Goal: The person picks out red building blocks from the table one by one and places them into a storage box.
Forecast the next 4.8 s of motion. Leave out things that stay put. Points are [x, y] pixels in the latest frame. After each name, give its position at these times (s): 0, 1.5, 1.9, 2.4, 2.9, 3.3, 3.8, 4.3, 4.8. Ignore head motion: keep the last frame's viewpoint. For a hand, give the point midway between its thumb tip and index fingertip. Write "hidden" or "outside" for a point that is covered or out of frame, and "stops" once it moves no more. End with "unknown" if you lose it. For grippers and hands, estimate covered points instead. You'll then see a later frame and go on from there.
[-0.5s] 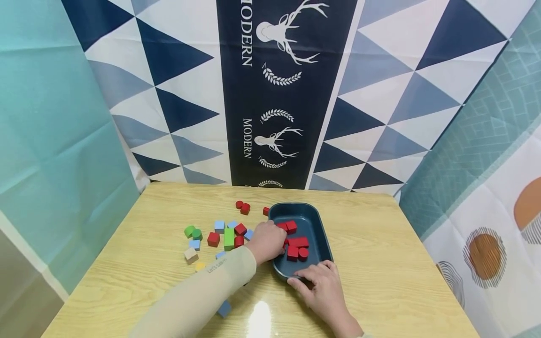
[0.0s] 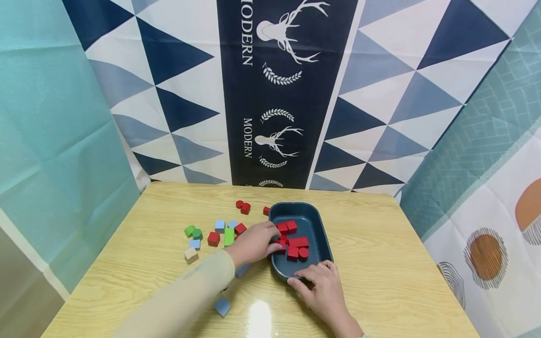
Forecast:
red cube block: [214, 239] [214, 238] [222, 232] [278, 249] [284, 251] [284, 256] stops
left hand: [289, 243] [223, 241] [234, 235] [290, 252] [295, 254] [293, 258] [293, 257] [289, 253] [260, 230]

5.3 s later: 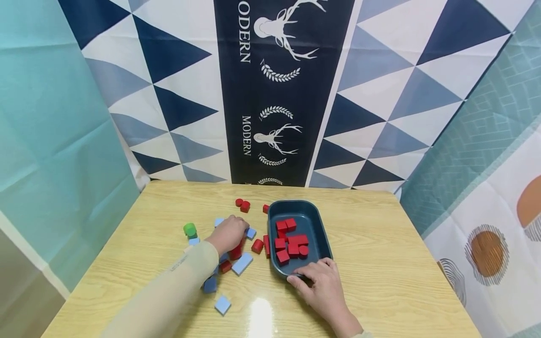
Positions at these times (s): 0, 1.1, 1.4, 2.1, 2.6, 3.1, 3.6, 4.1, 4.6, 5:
red cube block: hidden [276, 214] hidden hidden hidden [279, 224] stops
red cylinder block: [232, 241] [232, 241] [232, 241] [232, 241] [232, 241] [232, 241] [232, 241] [230, 240] [229, 239] [247, 223]
left hand: [254, 231] [287, 214] [289, 225] [294, 223] [294, 224] [292, 230] [253, 224] [242, 242] [241, 244] [258, 228]

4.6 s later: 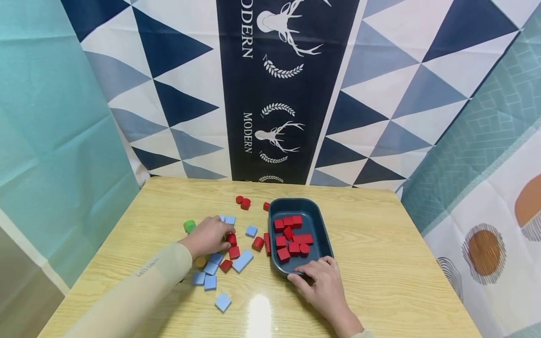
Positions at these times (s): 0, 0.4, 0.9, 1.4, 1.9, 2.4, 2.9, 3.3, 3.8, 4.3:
red cylinder block: [232, 239] [250, 224] [283, 242] hidden hidden hidden hidden [278, 246] stops
left hand: [242, 242] [259, 226] [289, 243] [293, 238] [296, 239] [297, 237] [297, 239] [292, 234] [251, 240] [246, 255]

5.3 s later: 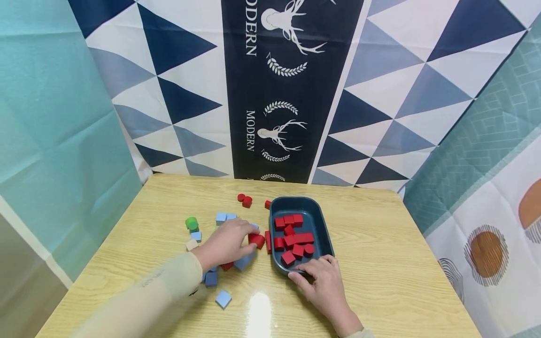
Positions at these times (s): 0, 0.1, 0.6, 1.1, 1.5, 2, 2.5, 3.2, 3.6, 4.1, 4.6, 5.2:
red cube block: [254, 239] [262, 237] [283, 232] stops
red cube block: [227, 266] [227, 266] [227, 266] [227, 266] [227, 266] [227, 266] [225, 264] [247, 244] [274, 223] hidden hidden hidden
left hand: [267, 239] [274, 238] [292, 233] [293, 234] [292, 225] [248, 245] [237, 271] [258, 249] [284, 229] [292, 229] [299, 221] [294, 224]

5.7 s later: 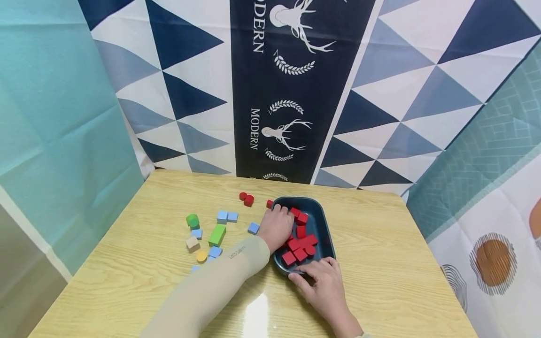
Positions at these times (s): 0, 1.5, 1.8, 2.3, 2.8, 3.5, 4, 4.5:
red cylinder block: [249, 201] [272, 200] hidden hidden hidden [284, 231] stops
left hand: [298, 220] [282, 200] [296, 217] [291, 219] [291, 219] [273, 198] [263, 203] [257, 204]

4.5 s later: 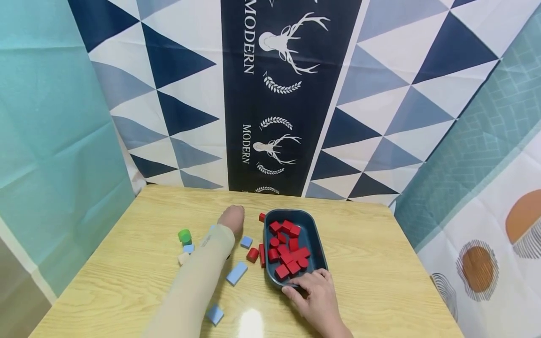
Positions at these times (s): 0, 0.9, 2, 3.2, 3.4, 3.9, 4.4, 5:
red cube block: [262, 217] [262, 217] [262, 217] [273, 217] hidden hidden hidden [273, 231]
left hand: [250, 215] [284, 230] [262, 201] [281, 220] [281, 226] [283, 225] [283, 227] [280, 215]

